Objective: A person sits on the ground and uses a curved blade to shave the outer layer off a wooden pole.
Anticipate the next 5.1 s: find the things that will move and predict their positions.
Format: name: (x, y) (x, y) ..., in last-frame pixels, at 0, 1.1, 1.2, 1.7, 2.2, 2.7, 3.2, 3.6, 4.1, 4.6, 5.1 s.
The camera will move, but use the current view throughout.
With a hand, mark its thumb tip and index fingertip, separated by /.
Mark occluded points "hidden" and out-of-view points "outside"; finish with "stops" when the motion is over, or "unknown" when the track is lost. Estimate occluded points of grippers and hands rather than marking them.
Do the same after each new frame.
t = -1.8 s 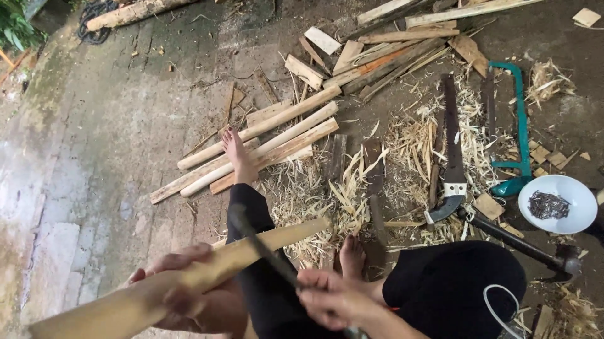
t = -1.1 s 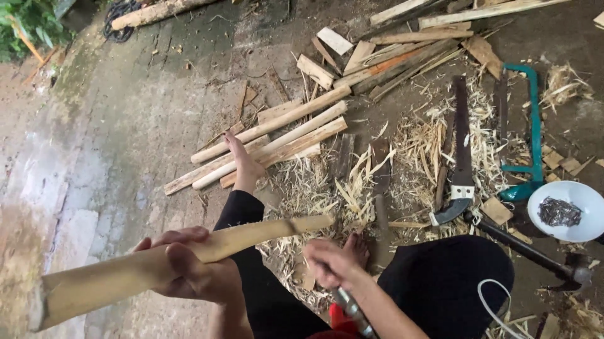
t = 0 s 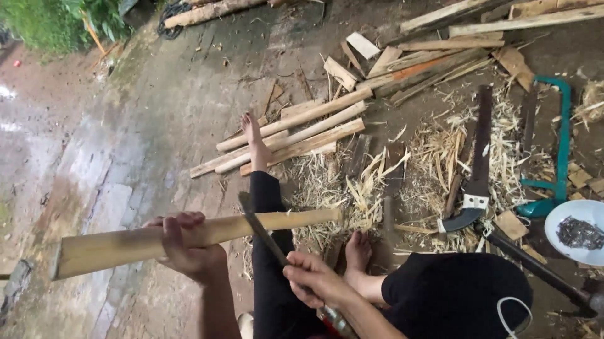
long shaved wooden pole: (193, 235) (196, 231) (190, 231) (194, 227) (195, 226) (201, 232) (198, 239) (201, 244) (202, 252) stops
curved sickle blade: (281, 258) (285, 247) (278, 257) (299, 239) (283, 256) (312, 241) (293, 251) (308, 241) (285, 262) (300, 248) (303, 255)
left hand: (173, 224)/(162, 216) (180, 219)/(170, 208) (183, 217)/(172, 211) (192, 220)/(195, 215) (200, 216)/(187, 210) (211, 222)/(194, 217) (221, 228)/(192, 226) (204, 229)/(188, 225) (207, 244)/(192, 236) (199, 245)/(188, 239) (193, 239)/(183, 236)
right hand: (292, 263)/(296, 266) (297, 263)/(300, 268) (294, 275)/(295, 277) (304, 254)/(301, 252) (304, 273)/(303, 271) (314, 251)/(313, 261) (307, 272)/(307, 274) (311, 256)/(313, 263) (307, 284)/(305, 286) (306, 265)/(311, 269) (313, 271)/(307, 262)

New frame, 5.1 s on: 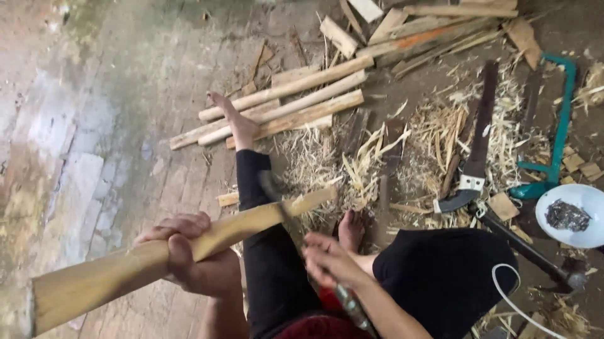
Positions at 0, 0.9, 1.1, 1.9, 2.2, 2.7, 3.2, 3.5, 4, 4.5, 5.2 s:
long shaved wooden pole: (184, 250) (175, 240) (174, 239) (169, 238) (169, 235) (171, 228) (178, 226) (181, 216) (139, 210) (134, 218) (194, 233)
curved sickle blade: (298, 239) (278, 252) (299, 231) (281, 246) (296, 231) (291, 235) (303, 229) (312, 225) (304, 193) (290, 220) (311, 233)
left hand: (176, 237)/(164, 233) (174, 226)/(157, 216) (173, 224)/(156, 218) (157, 230)/(142, 219) (159, 226)/(143, 216) (163, 219)/(151, 209) (170, 221)/(163, 211) (188, 223)/(149, 193) (135, 218)/(140, 179) (125, 228)/(26, 200) (74, 268)/(36, 251)
right hand: (309, 256)/(303, 246) (304, 276)/(301, 272) (306, 249)/(305, 246) (301, 265)/(294, 251) (304, 245)/(305, 246) (304, 256)/(300, 250) (312, 242)/(309, 243) (316, 241)/(312, 245) (324, 221)/(319, 232) (312, 242)/(308, 253) (313, 258)/(317, 250)

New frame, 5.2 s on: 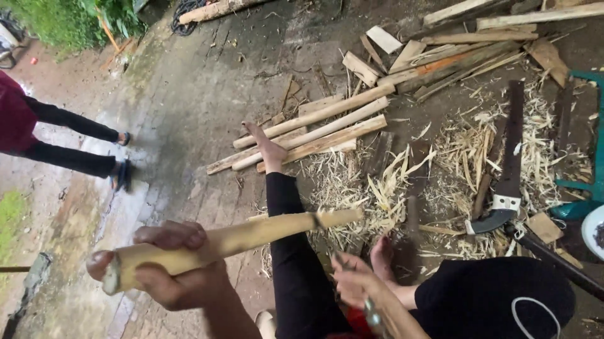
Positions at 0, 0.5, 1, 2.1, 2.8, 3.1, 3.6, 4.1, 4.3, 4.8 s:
long shaved wooden pole: (226, 242) (233, 233) (231, 235) (228, 233) (229, 224) (228, 223) (227, 206) (228, 191) (228, 183) (233, 183)
curved sickle blade: (334, 252) (343, 250) (349, 245) (343, 247) (302, 268) (339, 243) (352, 237) (337, 240) (337, 234) (353, 239)
left hand: (129, 267)/(102, 251) (150, 243)/(108, 230) (147, 248)/(102, 229) (124, 267)/(133, 203) (163, 230)/(169, 207) (160, 218)/(169, 207) (157, 184)/(162, 177) (158, 161)/(164, 157) (156, 148)/(159, 145) (170, 150)/(170, 141)
right hand: (337, 278)/(340, 270) (344, 275)/(348, 270) (347, 262)/(351, 260) (350, 269)/(348, 261) (330, 322)/(326, 304) (340, 268)/(344, 263) (349, 248)/(353, 249) (338, 257)/(346, 256) (340, 254)/(342, 253) (357, 241)/(352, 237)

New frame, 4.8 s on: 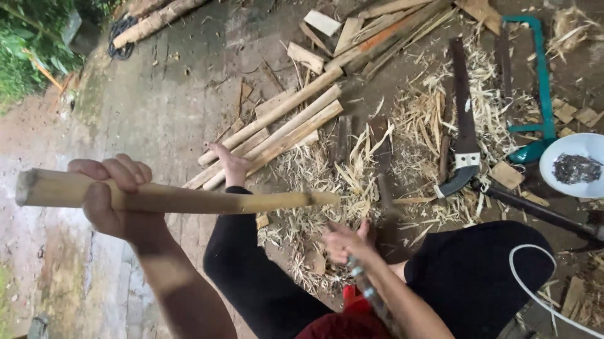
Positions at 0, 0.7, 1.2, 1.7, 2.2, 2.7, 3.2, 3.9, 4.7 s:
long shaved wooden pole: (179, 201) (188, 203) (176, 201) (185, 238) (242, 244) (237, 246) (236, 250) (229, 251) (202, 260)
curved sickle blade: (327, 224) (346, 230) (346, 227) (307, 237) (310, 250) (305, 249) (321, 252) (313, 244) (325, 236)
left hand: (101, 182)/(98, 174) (125, 183)/(128, 169) (157, 187)/(155, 184) (196, 222)/(183, 216) (203, 277)/(198, 260) (190, 258)/(202, 257) (185, 264)/(196, 265) (176, 279)/(175, 267) (175, 267)/(164, 258)
right hand: (330, 225)/(325, 223) (340, 250)/(350, 253) (340, 239)/(345, 242) (319, 256)/(327, 261) (334, 275)/(335, 270) (329, 277)/(334, 265) (337, 271)/(340, 272) (332, 266)/(333, 264) (334, 258)/(335, 260)

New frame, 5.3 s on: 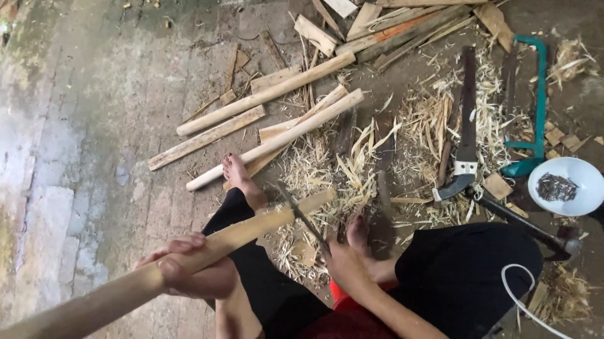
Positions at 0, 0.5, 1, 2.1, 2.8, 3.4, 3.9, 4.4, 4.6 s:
long shaved wooden pole: (179, 264) (191, 266) (229, 263) (215, 269) (228, 283) (239, 270) (239, 265) (233, 268) (231, 266)
curved sickle blade: (314, 233) (288, 247) (308, 244) (339, 218) (328, 222) (330, 216) (317, 221) (305, 224) (331, 215)
left hand: (160, 265)/(141, 247) (167, 275)/(150, 256) (201, 276)/(171, 282) (116, 314)/(107, 315) (281, 241)/(292, 227) (321, 200)/(326, 189) (127, 336)/(137, 323) outside/(140, 327) outside/(134, 318)
right hand: (322, 253)/(321, 251) (322, 273)/(321, 268) (322, 269)/(320, 267) (347, 233)/(344, 236) (333, 239)/(332, 248) (337, 233)/(336, 243) (325, 238)/(321, 241) (321, 245)/(314, 244) (334, 234)/(335, 242)

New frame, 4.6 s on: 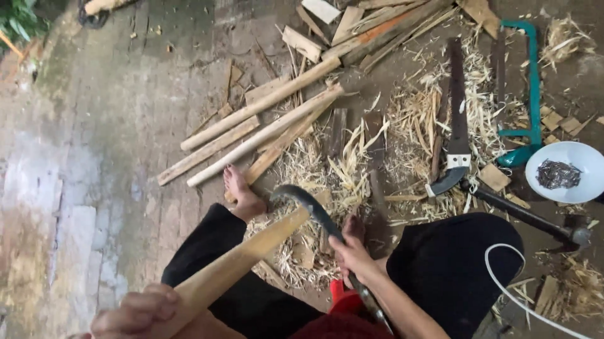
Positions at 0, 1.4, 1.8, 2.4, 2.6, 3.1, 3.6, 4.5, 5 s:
long shaved wooden pole: (219, 273) (220, 276) (214, 276) (204, 277) (168, 281) (163, 281) (169, 291) (149, 285) (190, 278)
curved sickle blade: (327, 222) (298, 232) (303, 225) (285, 240) (329, 213) (321, 212) (310, 221) (322, 220) (307, 224)
left hand: outside/(127, 323) outside unknown
right hand: (331, 241)/(333, 249) (314, 254)/(310, 259) (317, 247)/(319, 254) (305, 265)/(294, 252) (332, 224)/(336, 234) (326, 223)/(330, 233) (317, 233)/(324, 245) (324, 237)/(324, 238) (318, 234)/(322, 245)

